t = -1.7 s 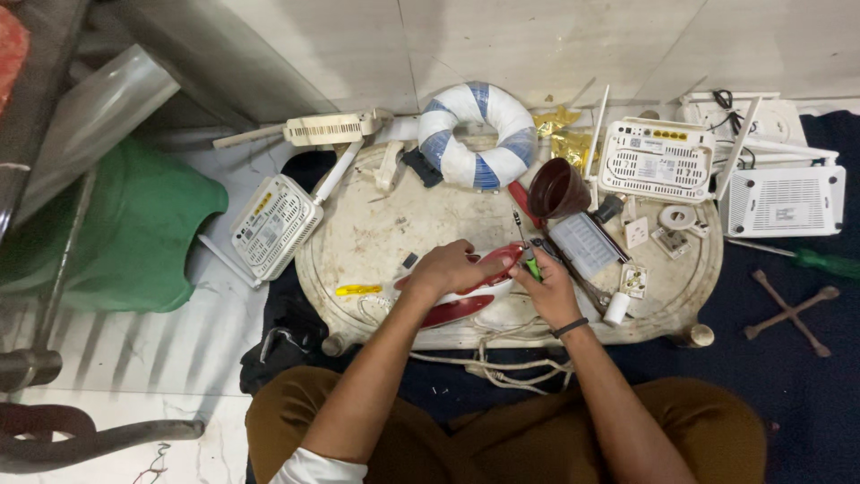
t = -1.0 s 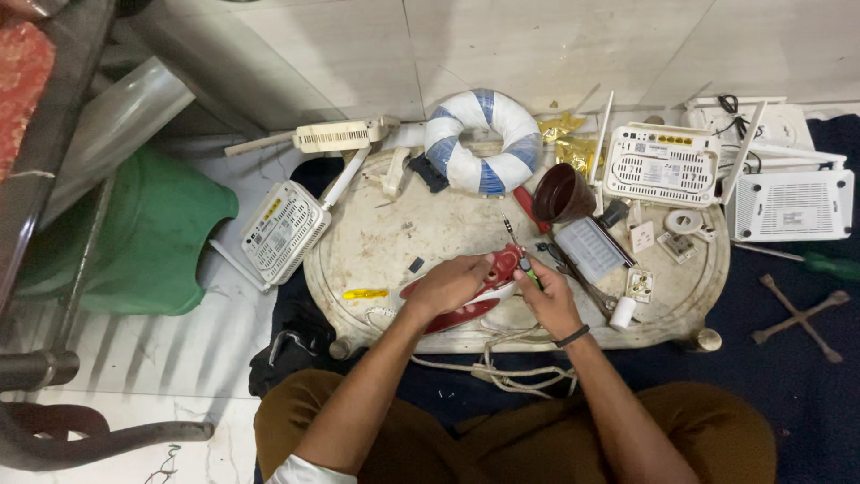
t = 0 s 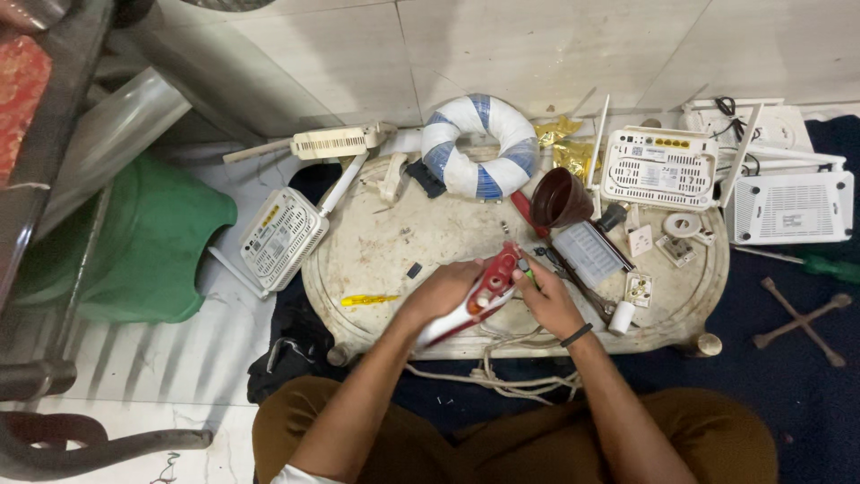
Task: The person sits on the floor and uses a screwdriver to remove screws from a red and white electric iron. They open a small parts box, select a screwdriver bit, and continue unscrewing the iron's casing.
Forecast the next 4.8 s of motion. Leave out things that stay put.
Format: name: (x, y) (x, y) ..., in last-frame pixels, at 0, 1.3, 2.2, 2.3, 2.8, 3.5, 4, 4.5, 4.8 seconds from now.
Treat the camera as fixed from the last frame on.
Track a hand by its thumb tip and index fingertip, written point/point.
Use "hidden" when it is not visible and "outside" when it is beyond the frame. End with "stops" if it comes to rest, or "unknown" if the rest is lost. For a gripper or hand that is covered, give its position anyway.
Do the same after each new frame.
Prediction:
small screwdriver with lime green handle: (523, 265) (525, 256) stops
left hand: (485, 264)/(488, 279) (510, 276)/(517, 256) (523, 287)/(512, 257) (523, 286)/(511, 255) (509, 272)/(517, 248) (504, 269)/(514, 235) (505, 247)/(507, 234) (501, 253)/(514, 236) (504, 253)/(516, 239)

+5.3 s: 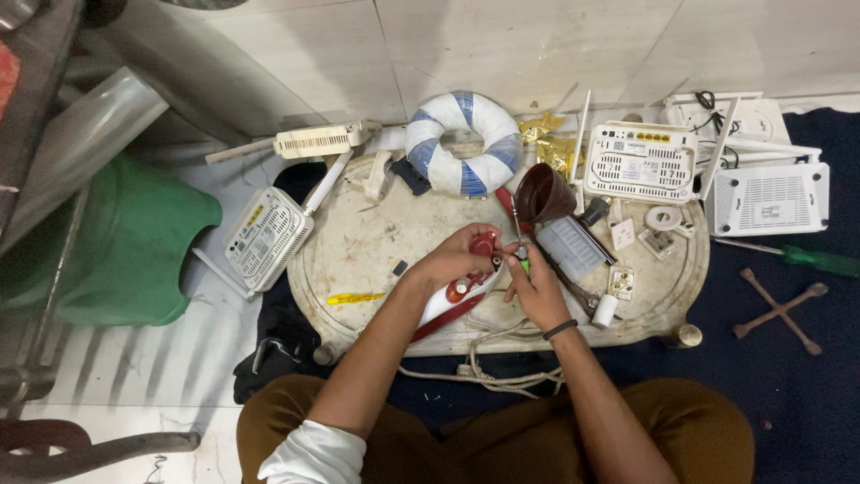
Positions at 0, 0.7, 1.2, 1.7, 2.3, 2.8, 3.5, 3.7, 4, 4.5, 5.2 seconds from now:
small screwdriver with lime green handle: (521, 247) (538, 238) (539, 239) (538, 252) (566, 253) (558, 262) (529, 266) (523, 269) (514, 267) stops
left hand: (489, 269)/(500, 234) (498, 287)/(513, 250) (498, 284)/(512, 251) (477, 289)/(479, 259) (496, 283)/(482, 262) (490, 281)/(485, 250) (492, 280)/(490, 256) (490, 280)/(491, 257) (495, 277)/(497, 256) (493, 283)/(504, 267) (493, 283)/(506, 269)
right hand: (510, 260)/(508, 252) (525, 250)/(519, 245) (541, 255)/(536, 241) (537, 262)/(546, 249) (568, 259)/(570, 250) (555, 259)/(560, 257) (517, 267)/(526, 261) (508, 270)/(519, 262) (501, 276)/(508, 247) (501, 276)/(501, 249) (513, 271)/(517, 253)

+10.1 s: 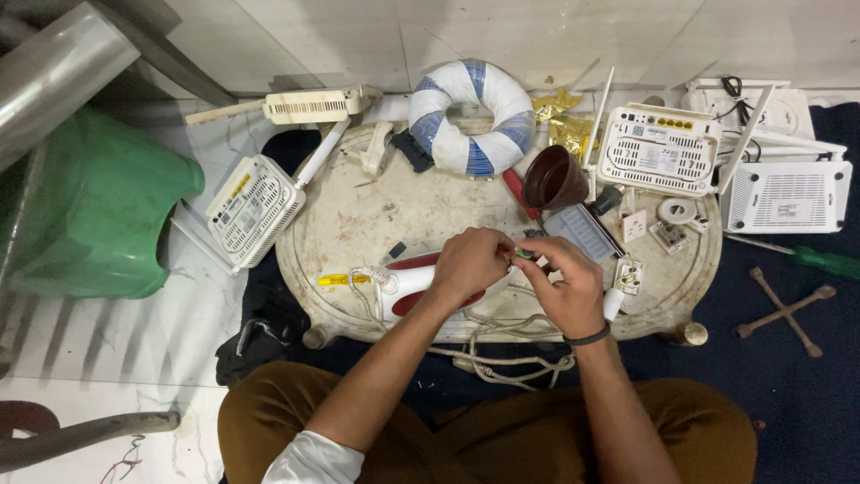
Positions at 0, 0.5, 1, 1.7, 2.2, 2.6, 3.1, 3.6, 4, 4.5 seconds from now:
right hand: (518, 260)/(523, 241) (511, 264)/(511, 245) (526, 259)/(521, 244) (520, 266)/(504, 250) (531, 254)/(524, 239) (521, 256)/(520, 239) (510, 263)/(523, 244) (523, 265)/(509, 248) (516, 271)/(520, 247) (512, 270)/(518, 255)

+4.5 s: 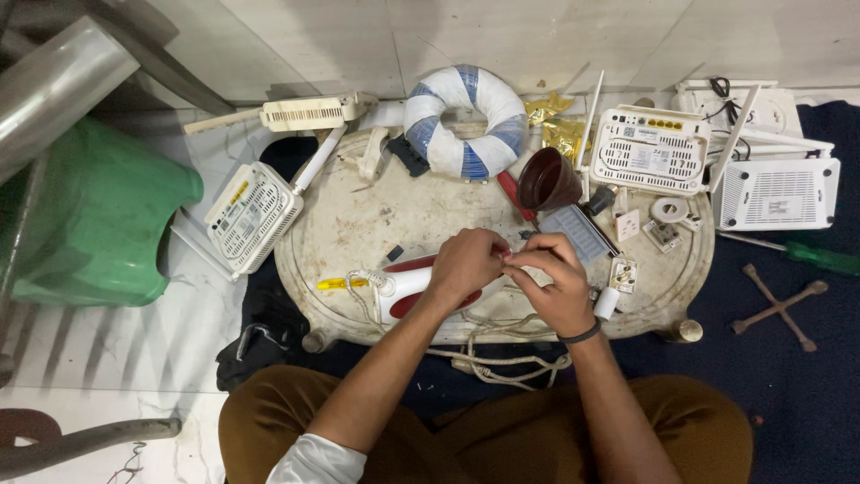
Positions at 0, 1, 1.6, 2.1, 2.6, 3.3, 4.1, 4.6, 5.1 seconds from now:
small screwdriver with lime green handle: (511, 262) (516, 262) (511, 262) (517, 259) (519, 258) (515, 260) (516, 259) (514, 263) (508, 284)
right hand: (505, 271)/(510, 256) (528, 267)/(525, 252) (512, 273)/(518, 253) (518, 271)/(532, 262) (519, 266)/(525, 246) (527, 264)/(527, 256) (523, 261)/(524, 246) (533, 258)/(524, 244) (529, 284)/(513, 249)

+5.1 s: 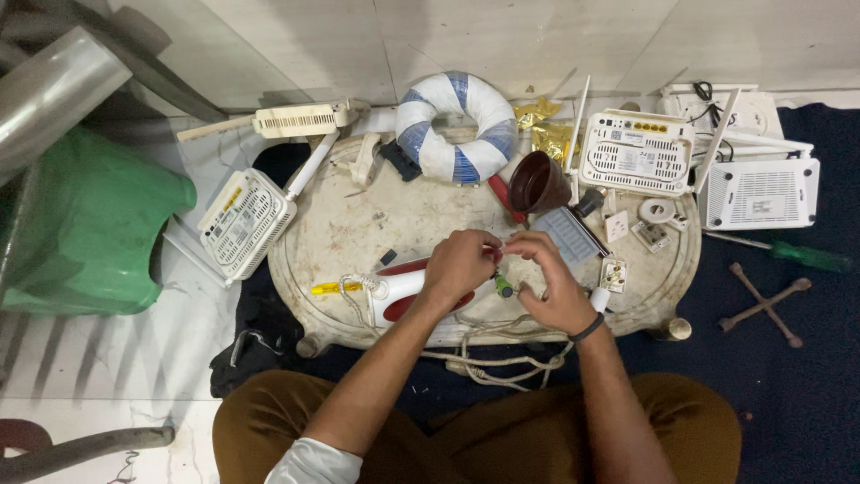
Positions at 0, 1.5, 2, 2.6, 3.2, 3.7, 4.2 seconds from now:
small screwdriver with lime green handle: (503, 285) (508, 263) stops
right hand: (523, 285)/(506, 251) (513, 272)/(515, 241) (508, 269)/(509, 257) (511, 269)/(509, 260) (521, 264)/(518, 252) stops

